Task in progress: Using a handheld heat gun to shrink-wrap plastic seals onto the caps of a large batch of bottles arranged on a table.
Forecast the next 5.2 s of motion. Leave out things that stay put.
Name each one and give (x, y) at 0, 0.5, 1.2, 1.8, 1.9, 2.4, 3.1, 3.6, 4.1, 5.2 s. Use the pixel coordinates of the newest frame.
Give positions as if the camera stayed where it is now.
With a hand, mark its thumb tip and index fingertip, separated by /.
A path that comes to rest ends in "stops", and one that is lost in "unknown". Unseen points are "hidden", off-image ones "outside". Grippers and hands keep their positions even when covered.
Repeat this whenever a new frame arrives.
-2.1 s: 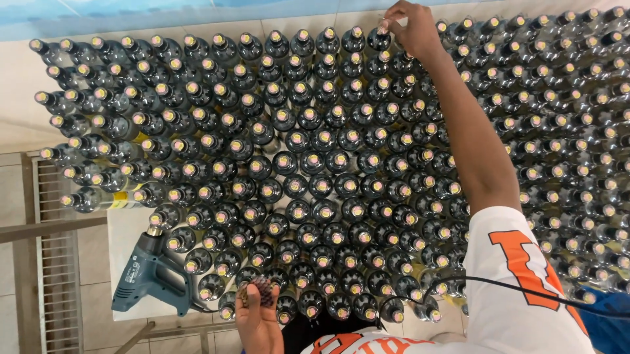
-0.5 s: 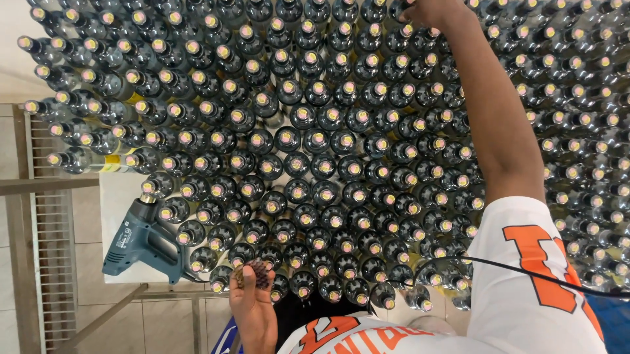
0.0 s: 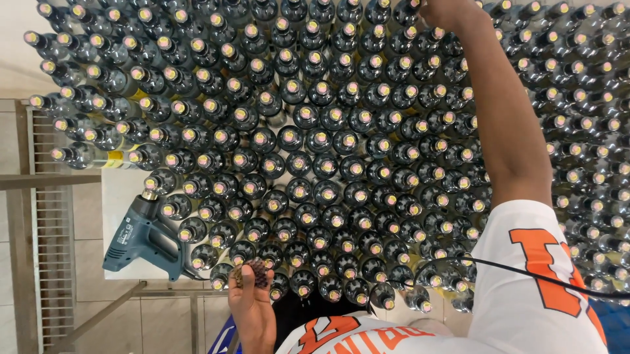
bunch of printed plastic shrink seals: (254, 274) (251, 282) (261, 322) outside outside outside outside outside outside outside
single clear plastic shrink seal: hidden hidden (280, 319) outside outside hidden hidden hidden hidden hidden
left hand: (246, 269)/(243, 263) (244, 278)/(244, 269) (258, 318)/(262, 304) outside outside outside/(248, 353) outside outside outside outside/(297, 350)

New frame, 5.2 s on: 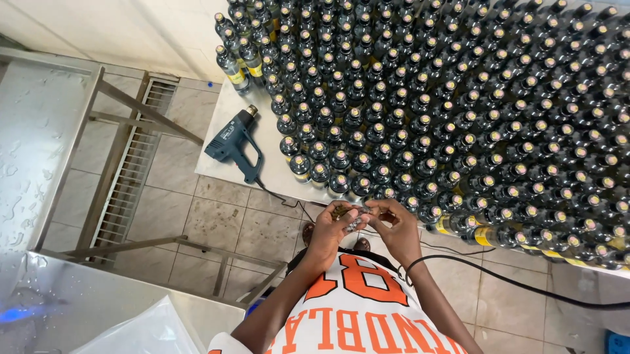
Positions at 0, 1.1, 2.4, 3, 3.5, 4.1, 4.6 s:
bunch of printed plastic shrink seals: (349, 216) (351, 215) (383, 224) (409, 254) (396, 312) outside outside
left hand: (356, 212)/(351, 209) (356, 209)/(355, 207) (389, 218)/(385, 214) (417, 247)/(409, 243) (401, 305)/(393, 299) outside outside
right hand: (363, 217)/(368, 203) (373, 213)/(375, 202) (414, 227)/(417, 217) (444, 258)/(446, 245) (424, 319)/(423, 301) outside outside

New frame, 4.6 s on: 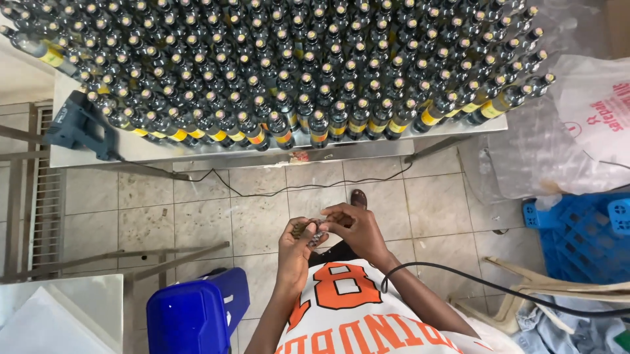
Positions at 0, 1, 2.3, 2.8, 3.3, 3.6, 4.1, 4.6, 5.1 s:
bunch of printed plastic shrink seals: (309, 231) (380, 147) (361, 127) (353, 131) (341, 131) (337, 135) (335, 140) (336, 141) (330, 135)
left hand: (313, 225)/(309, 224) (385, 139)/(376, 140) (366, 120)/(360, 119) (358, 124)/(352, 122) (347, 126)/(342, 124) (343, 128)/(338, 127) (340, 133)/(335, 133) (342, 134)/(337, 133) (332, 126)/(327, 127)
right hand: (321, 226)/(322, 215) (399, 130)/(397, 122) (383, 112)/(384, 101) (376, 115)/(376, 104) (362, 117)/(362, 107) (358, 119)/(357, 110) (359, 119)/(358, 106) (360, 119)/(359, 106) (370, 110)/(369, 103)

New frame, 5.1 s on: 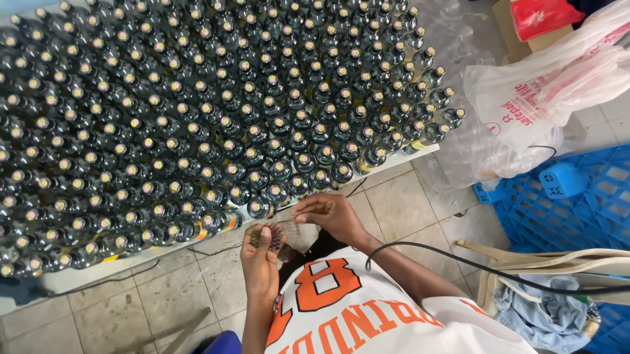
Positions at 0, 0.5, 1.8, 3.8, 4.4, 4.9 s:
bunch of printed plastic shrink seals: (267, 238) (275, 211) (305, 176) (279, 222) (252, 323) (219, 327)
single clear plastic shrink seal: (286, 214) (380, 5) hidden hidden hidden (211, 299)
left hand: (267, 230)/(262, 228) (271, 202)/(267, 205) (297, 169)/(293, 175) (272, 218)/(271, 217) (247, 313)/(247, 313) (211, 319)/(214, 315)
right hand: (298, 217)/(296, 207) outside outside unknown

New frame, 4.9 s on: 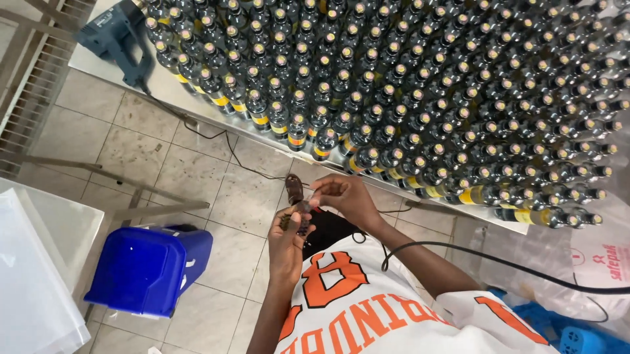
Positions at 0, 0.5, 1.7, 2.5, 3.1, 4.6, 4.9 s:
bunch of printed plastic shrink seals: (294, 223) (221, 179) (182, 99) (171, 75) (179, 67) (214, 62) (213, 61)
single clear plastic shrink seal: (314, 197) (321, 40) (256, 59) (270, 30) (325, 26) hidden hidden
left hand: (295, 213)/(296, 212) (218, 167)/(218, 169) (184, 89)/(185, 93) (170, 63)/(177, 66) (173, 55)/(179, 59) (218, 51)/(225, 53) (215, 51)/(222, 55)
right hand: (313, 201)/(312, 183) (321, 39)/(321, 32) (250, 60)/(256, 46) (270, 27)/(279, 14) (325, 26)/(323, 15) (215, 48)/(223, 30) (218, 46)/(230, 33)

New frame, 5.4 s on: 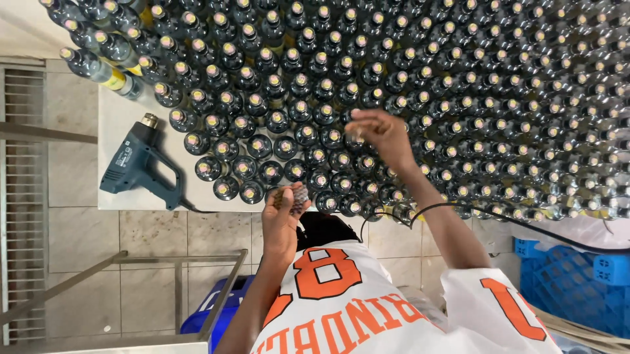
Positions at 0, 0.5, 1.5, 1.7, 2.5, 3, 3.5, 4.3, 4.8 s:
teal heat gun: (130, 157) (130, 157) (130, 157) (130, 157) (130, 157) (136, 156) (78, 183) (439, 312) (524, 351)
bunch of printed plastic shrink seals: (291, 200) (266, 210) (255, 211) (236, 219) (100, 250) (86, 237) (118, 210) (164, 172) (189, 192)
single clear plastic shrink seal: (355, 136) (376, 82) hidden hidden hidden hidden hidden hidden hidden
left hand: (288, 191)/(290, 187) (259, 202)/(260, 197) (245, 202)/(247, 198) (227, 210)/(228, 207) (76, 244)/(79, 236) (71, 235)/(71, 225) (130, 205)/(130, 194) (168, 171)/(156, 157) (294, 165)/(290, 151)
right hand: (354, 133)/(353, 114) (380, 80)/(374, 70) (373, 101)/(373, 84) (372, 103)/(368, 85) (172, 222)/(162, 214) (149, 190)/(150, 166) (95, 227)/(107, 196) (379, 315)/(386, 309) unknown

